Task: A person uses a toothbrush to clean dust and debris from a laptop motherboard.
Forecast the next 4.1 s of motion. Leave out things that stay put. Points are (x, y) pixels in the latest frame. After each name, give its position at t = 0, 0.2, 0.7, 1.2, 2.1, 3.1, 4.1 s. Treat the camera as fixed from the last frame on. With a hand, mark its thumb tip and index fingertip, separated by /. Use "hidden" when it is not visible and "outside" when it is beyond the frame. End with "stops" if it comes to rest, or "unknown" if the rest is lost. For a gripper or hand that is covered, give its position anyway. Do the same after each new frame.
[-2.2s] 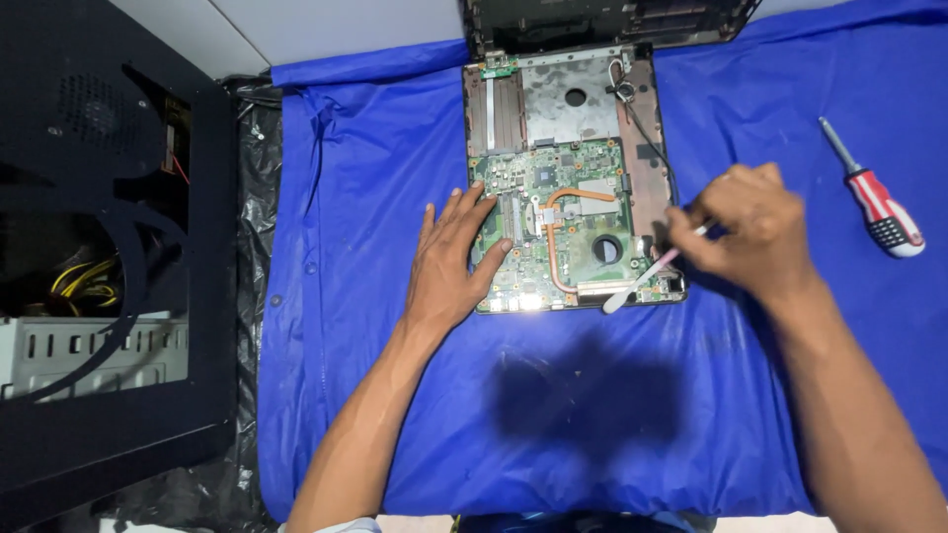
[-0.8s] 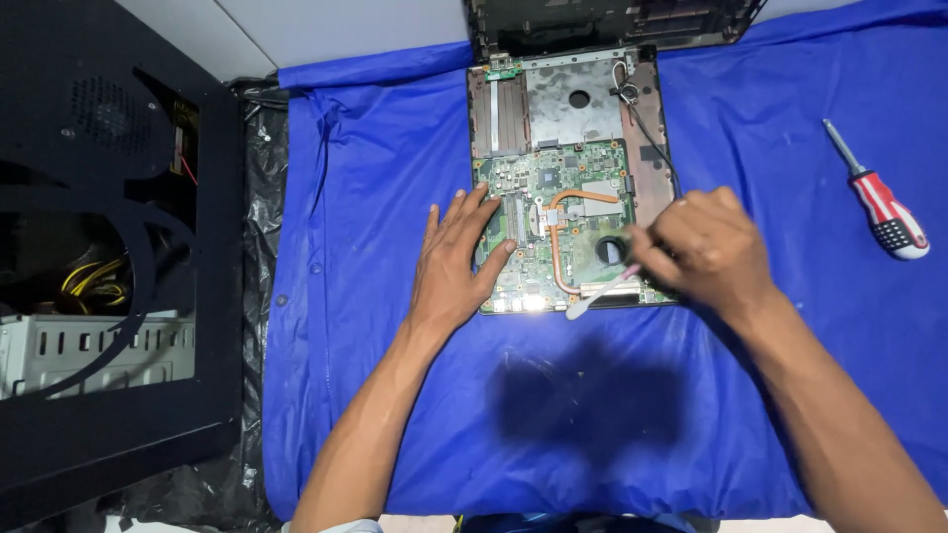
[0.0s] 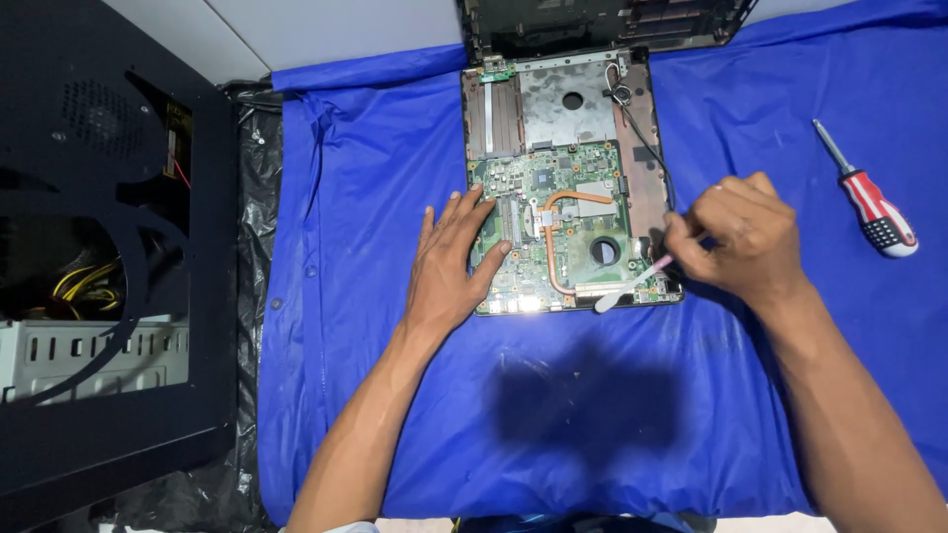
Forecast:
white and pink toothbrush: (656, 268) (652, 273) (679, 261) (671, 272) (676, 266) (642, 274) (636, 258)
right hand: (676, 207)/(697, 235) (667, 209)/(692, 237) (707, 198)/(728, 227) (692, 209)/(711, 236) (705, 203)/(723, 235) (664, 212)/(688, 247) (645, 246)/(686, 239)

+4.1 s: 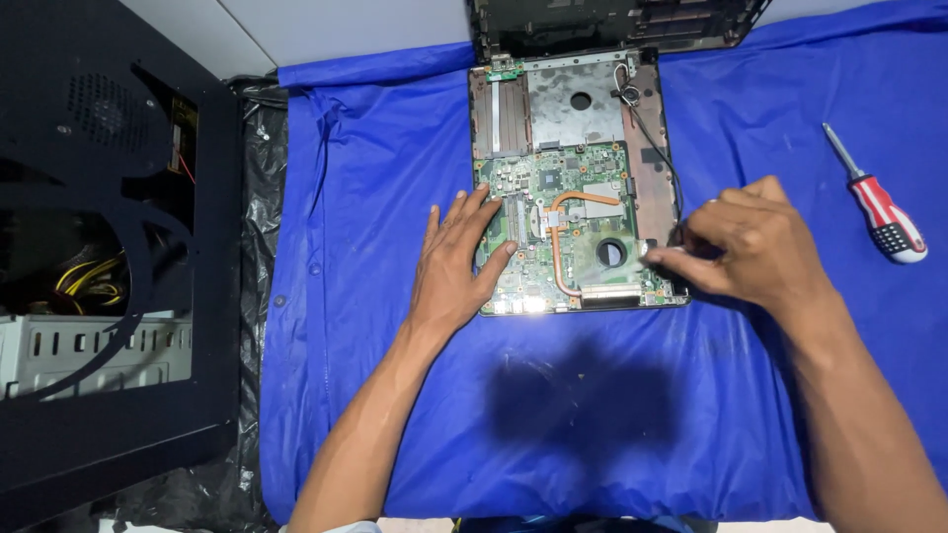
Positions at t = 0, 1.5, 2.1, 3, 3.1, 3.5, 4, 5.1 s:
white and pink toothbrush: (643, 261) (670, 252) (671, 277) (677, 263) (672, 269) (654, 272) (675, 272) (677, 267)
right hand: (652, 249)/(694, 242) (702, 239)/(694, 230) (699, 220)/(722, 243) (707, 209)/(729, 235) (699, 217)/(722, 240) (682, 219)/(704, 245) (703, 218)/(729, 245) (706, 209)/(728, 236)

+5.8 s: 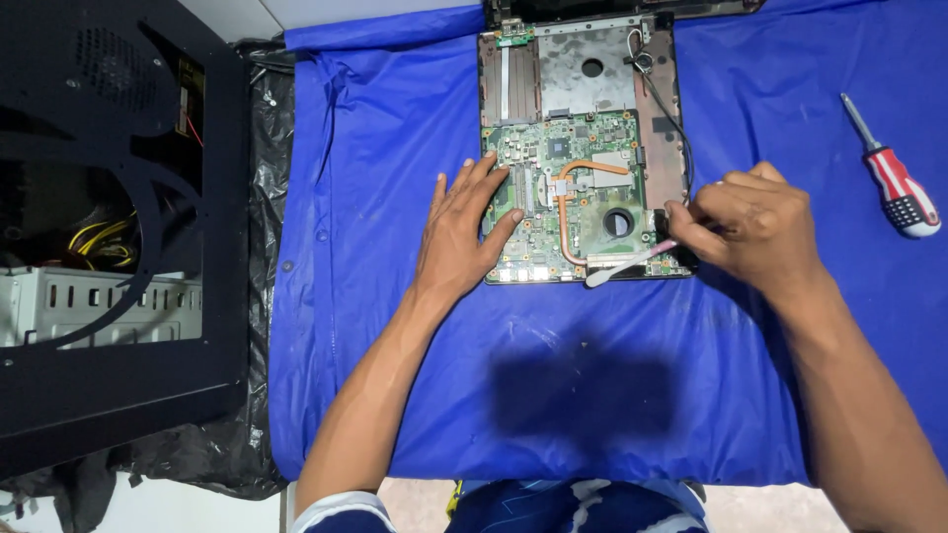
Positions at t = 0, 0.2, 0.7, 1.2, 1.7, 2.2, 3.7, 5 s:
white and pink toothbrush: (655, 250) (648, 250) (699, 234) (682, 242) (686, 229) (669, 233) (699, 243) (645, 242)
right hand: (674, 198)/(707, 226) (671, 197)/(707, 229) (730, 176)/(757, 209) (710, 181)/(738, 216) (725, 167)/(746, 209) (706, 177)/(734, 218) (734, 188)/(758, 215) (671, 197)/(699, 227)

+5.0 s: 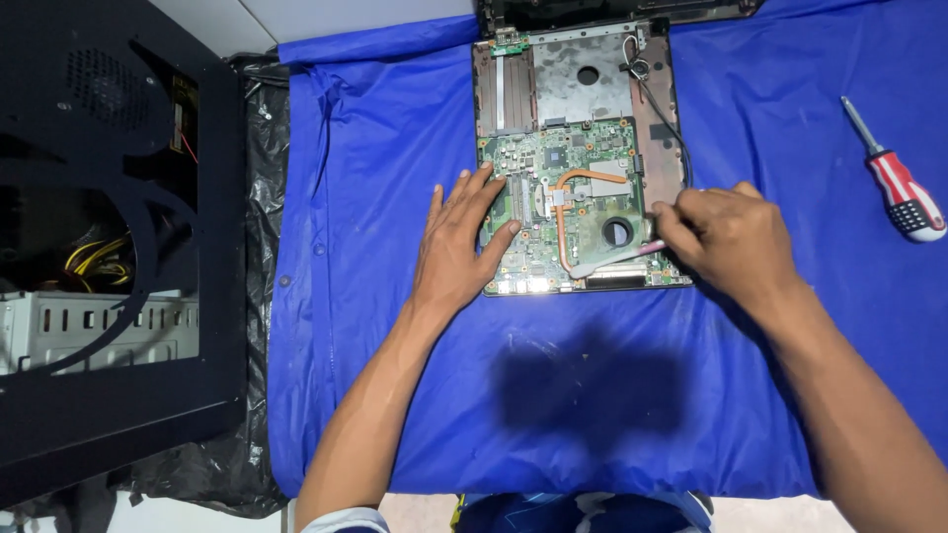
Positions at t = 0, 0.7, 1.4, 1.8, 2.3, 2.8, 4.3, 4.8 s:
white and pink toothbrush: (643, 250) (670, 250) (655, 242) (615, 257) (675, 186) (656, 184) (637, 189) (685, 157)
right hand: (667, 204)/(697, 233) (671, 214)/(711, 218) (687, 193)/(715, 221) (633, 221)/(668, 233) (728, 151)/(742, 177) (673, 194)/(691, 161) (655, 208)/(640, 186) (728, 183)/(697, 155)

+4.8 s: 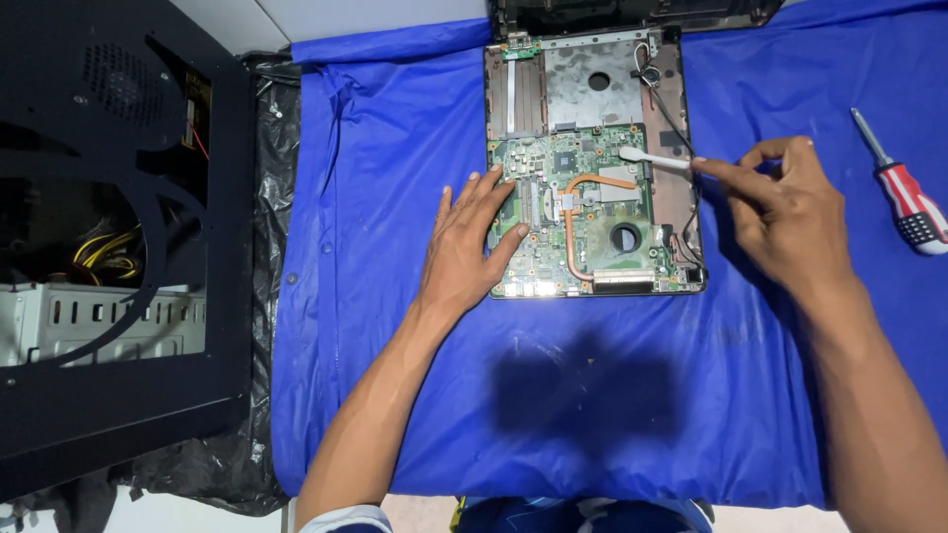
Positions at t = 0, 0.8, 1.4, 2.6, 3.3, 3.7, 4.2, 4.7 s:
white and pink toothbrush: (693, 166) (677, 158) (667, 162) (664, 173) (672, 170) (663, 175) (674, 172) (679, 169)
right hand: (736, 192)/(705, 164) (740, 176)/(746, 136) (739, 193)/(705, 158) (727, 191)/(687, 167) (752, 197)/(703, 164) (741, 201)/(696, 165) (750, 190)/(710, 163) (752, 188)/(711, 161)

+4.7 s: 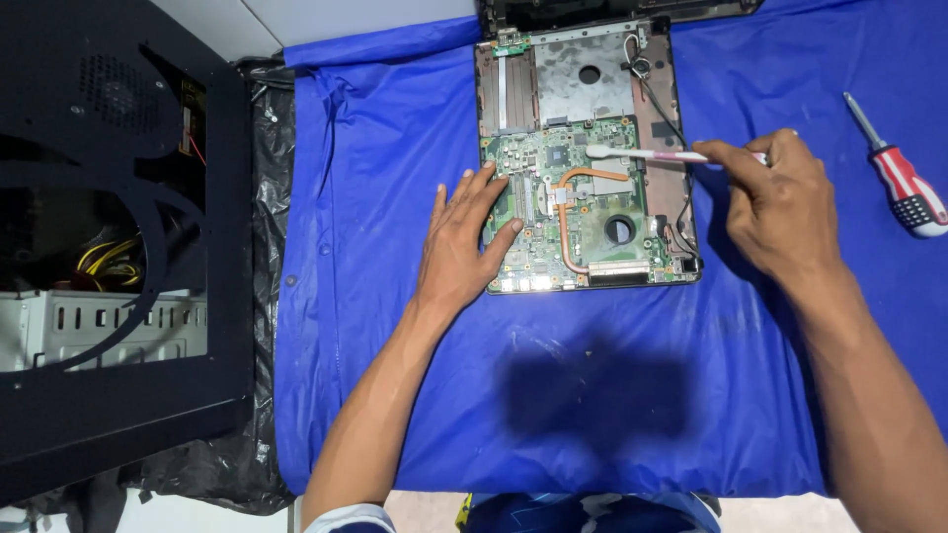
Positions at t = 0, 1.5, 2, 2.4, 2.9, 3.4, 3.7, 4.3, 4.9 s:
white and pink toothbrush: (674, 155) (667, 156) (646, 167) (648, 164) (665, 155) (660, 172) (664, 161) (658, 161) (662, 154)
right hand: (749, 173)/(706, 147) (738, 175)/(693, 144) (715, 190)/(669, 156) (722, 186)/(674, 154) (727, 179)/(689, 144) (692, 182)/(696, 167) (690, 176)/(688, 154) (693, 179)/(682, 153) (708, 171)/(691, 147)

